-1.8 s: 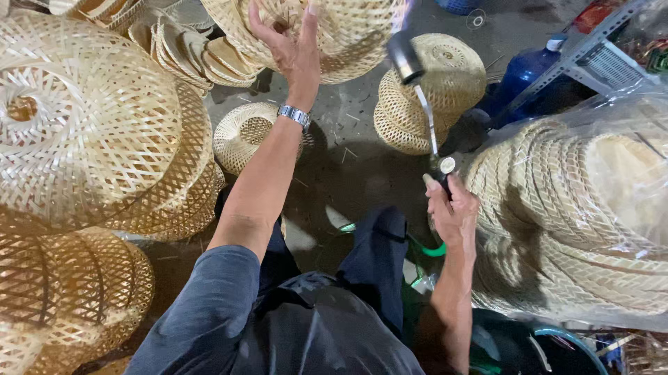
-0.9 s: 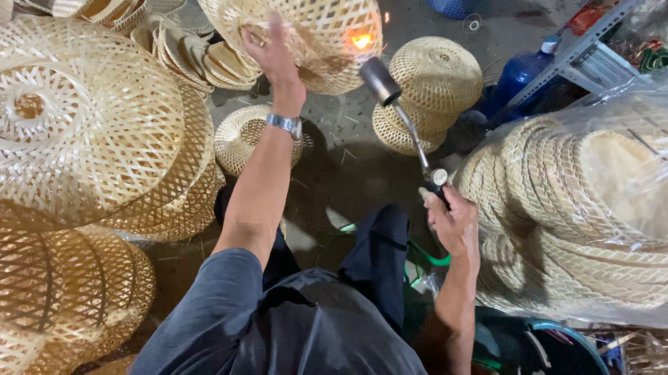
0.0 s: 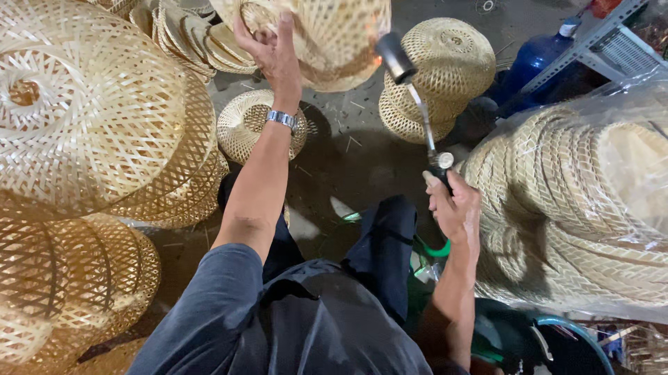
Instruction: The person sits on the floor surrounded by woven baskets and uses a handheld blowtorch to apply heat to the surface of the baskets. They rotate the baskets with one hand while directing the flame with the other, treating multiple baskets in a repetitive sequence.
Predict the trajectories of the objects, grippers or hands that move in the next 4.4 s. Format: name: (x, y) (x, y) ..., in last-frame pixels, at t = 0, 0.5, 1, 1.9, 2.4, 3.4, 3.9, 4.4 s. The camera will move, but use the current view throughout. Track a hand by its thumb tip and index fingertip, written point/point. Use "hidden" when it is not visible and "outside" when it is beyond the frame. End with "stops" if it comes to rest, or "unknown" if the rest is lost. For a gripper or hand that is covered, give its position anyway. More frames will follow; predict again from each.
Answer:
round woven bamboo basket: (308, 28) (316, 27) (312, 30) (316, 31) (309, 26) (299, 33) (303, 29) (328, 38)
gas blowtorch with green hose: (426, 120) (424, 129) (419, 126) (437, 121) (438, 121) (436, 115) (476, 95) (530, 65)
left hand: (286, 20)/(239, 14) (300, 28)/(258, 20) (301, 28)/(248, 18) (288, 26)/(253, 14) (296, 23)/(251, 17) (313, 44)/(271, 12) (330, 58)/(301, 18) (334, 78)/(321, 26)
right hand: (430, 180)/(428, 184) (431, 188)/(430, 189) (429, 183)/(429, 188) (440, 177)/(439, 186) (444, 181)/(441, 188) (449, 175)/(448, 177) (488, 152)/(489, 153) (565, 124)/(561, 126)

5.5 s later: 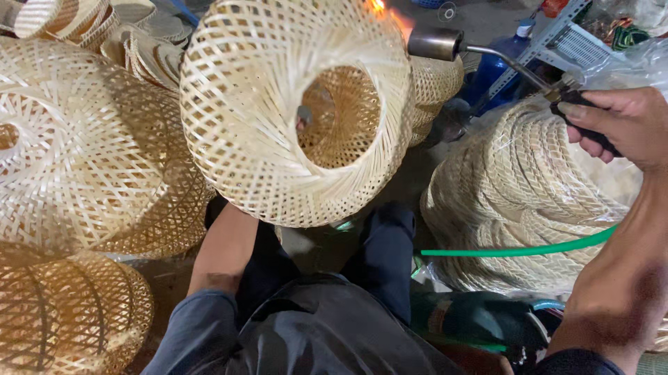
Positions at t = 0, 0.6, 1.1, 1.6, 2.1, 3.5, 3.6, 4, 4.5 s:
round woven bamboo basket: (296, 109) (293, 90) (268, 80) (269, 75) (269, 89) (309, 90) (309, 93) (310, 84) (291, 77)
gas blowtorch with green hose: (517, 69) (516, 83) (479, 117) (454, 132) (465, 95) (448, 70) (467, 65) (495, 60) (499, 68)
left hand: (269, 115)/(292, 100) (277, 113)/(295, 101) (270, 98)/(288, 87) (263, 93)/(282, 82) (257, 92)/(278, 80) (258, 94)/(278, 85) (264, 87)/(281, 80) (273, 74)/(263, 50) (282, 72)/(246, 39)
right hand: (568, 107)/(569, 129) (561, 120)/(563, 141) (525, 157)/(528, 175) (507, 170)/(507, 174) (503, 134)/(502, 144) (498, 118)/(493, 118) (502, 107)/(501, 114) (527, 105)/(531, 108) (520, 113)/(525, 126)

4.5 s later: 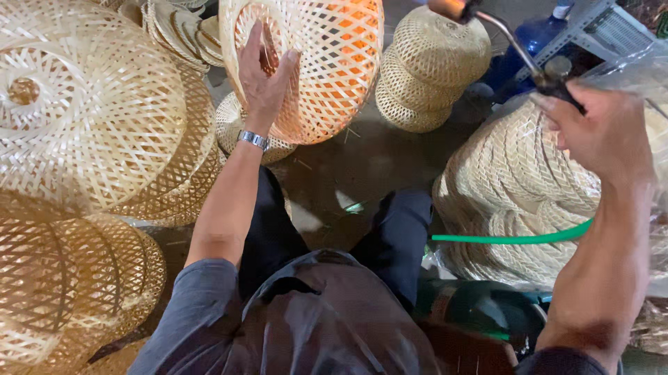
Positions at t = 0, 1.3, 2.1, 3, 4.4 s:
round woven bamboo basket: (303, 60) (298, 66) (286, 58) (286, 54) (280, 69)
gas blowtorch with green hose: (520, 50) (431, 105) (416, 108) (409, 105) (443, 112)
left hand: (293, 55)/(257, 20) (240, 54)/(261, 35) (244, 56)/(236, 51) (261, 52)/(229, 42) (236, 70)/(261, 61)
right hand: (541, 98)/(545, 113) (483, 155)/(485, 155) (457, 153)/(460, 133) (446, 155)/(452, 133) (496, 157)/(498, 168)

